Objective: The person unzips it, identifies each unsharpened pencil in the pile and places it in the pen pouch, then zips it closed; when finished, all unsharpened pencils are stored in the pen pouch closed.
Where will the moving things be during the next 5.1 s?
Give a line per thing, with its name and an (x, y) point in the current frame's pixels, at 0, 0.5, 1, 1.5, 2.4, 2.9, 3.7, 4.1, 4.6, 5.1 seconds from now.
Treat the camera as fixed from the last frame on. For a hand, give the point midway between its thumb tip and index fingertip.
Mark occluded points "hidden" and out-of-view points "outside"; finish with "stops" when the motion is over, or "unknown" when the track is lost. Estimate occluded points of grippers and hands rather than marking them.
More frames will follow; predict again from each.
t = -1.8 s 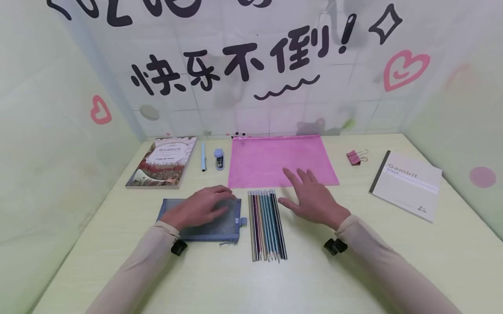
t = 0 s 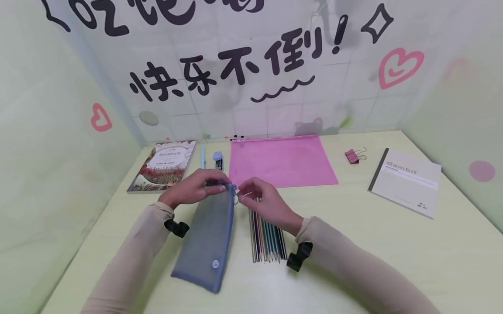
blue mesh pen pouch: (207, 237) (223, 237) (220, 223) (219, 220) (227, 226) (229, 228) (223, 227) (227, 217) (221, 214) (226, 224)
left hand: (229, 189) (233, 181) (218, 166) (210, 161) (218, 166) (218, 168) (229, 176) (218, 184) (199, 189) (213, 195)
right hand: (240, 194) (238, 188) (240, 221) (251, 261) (232, 205) (233, 204) (231, 206) (238, 201) (246, 198) (239, 204)

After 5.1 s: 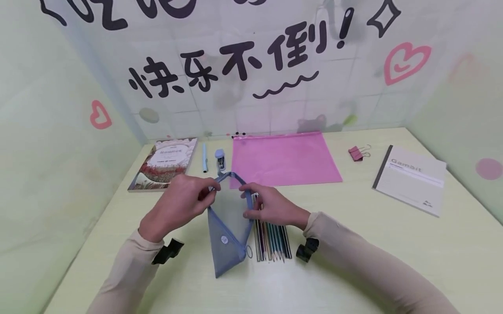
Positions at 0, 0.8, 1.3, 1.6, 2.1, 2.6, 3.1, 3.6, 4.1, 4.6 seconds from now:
blue mesh pen pouch: (229, 223) (215, 230) (214, 229) (216, 228) (215, 229) (214, 230) (217, 226) (222, 225) (220, 225) (223, 222)
dark striped unsharpened pencil: (283, 223) (283, 223) (283, 223) (285, 224) (287, 224) (296, 222) (262, 201) (239, 201) (233, 209) hidden
left hand: (216, 194) (220, 196) (223, 196) (224, 196) (225, 197) (225, 197) (227, 194) (229, 190) (231, 190) (226, 188)
right hand: (242, 203) (283, 205) (280, 206) (280, 207) (281, 208) (283, 205) (257, 185) (241, 179) (232, 197) (248, 194)

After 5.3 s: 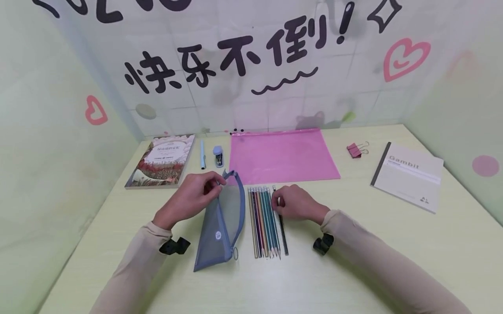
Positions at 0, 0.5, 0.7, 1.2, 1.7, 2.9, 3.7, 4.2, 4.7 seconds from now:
black striped unsharpened pencil: (281, 222) (287, 221) (279, 215) (246, 196) (234, 213) hidden hidden hidden hidden
right hand: (278, 212) (278, 212) (271, 205) (246, 184) (231, 202) (264, 227) (259, 231) (259, 226) (263, 223)

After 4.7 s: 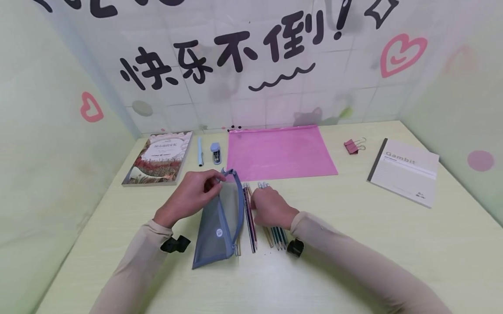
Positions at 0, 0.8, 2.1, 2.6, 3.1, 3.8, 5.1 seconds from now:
blue mesh pen pouch: (219, 221) (220, 220) (217, 218) (203, 223) (203, 226) (205, 226) (212, 224)
gold unsharpened pencil: (262, 216) (241, 192) hidden hidden hidden hidden hidden
gold striped unsharpened pencil: (247, 221) (247, 221) (247, 221) (240, 223) (240, 222) (239, 210) (227, 202)
left hand: (224, 185) (221, 183) (209, 182) (196, 188) (198, 191) (201, 191) (209, 187)
right hand: (261, 219) (236, 185) (231, 199) (235, 221) (232, 221) (236, 199) (219, 206)

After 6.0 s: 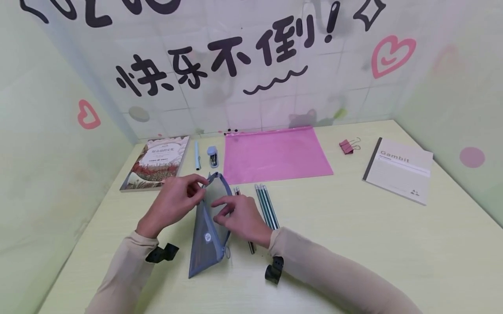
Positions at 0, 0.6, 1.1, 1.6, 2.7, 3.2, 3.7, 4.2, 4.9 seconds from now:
blue mesh pen pouch: (209, 226) (210, 225) (210, 226) (209, 226) (212, 228) (212, 229) (215, 226) (214, 221) (212, 215)
dark purple unsharpened pencil: (245, 222) (245, 222) (242, 223) (242, 222) (220, 206) hidden hidden hidden hidden
left hand: (205, 189) (203, 190) (205, 191) (204, 191) (207, 188) (209, 191) (206, 189) (207, 206) (215, 264)
right hand: (214, 214) (238, 216) (239, 222) (237, 224) (216, 208) (222, 218) (227, 252) (222, 242) (215, 241)

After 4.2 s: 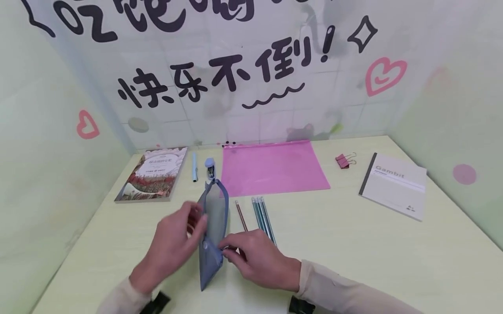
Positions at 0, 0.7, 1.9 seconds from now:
blue mesh pen pouch: (211, 233) (210, 226) (194, 242)
left hand: (205, 217) (211, 277) (185, 299)
right hand: (219, 254) (212, 253) (225, 194)

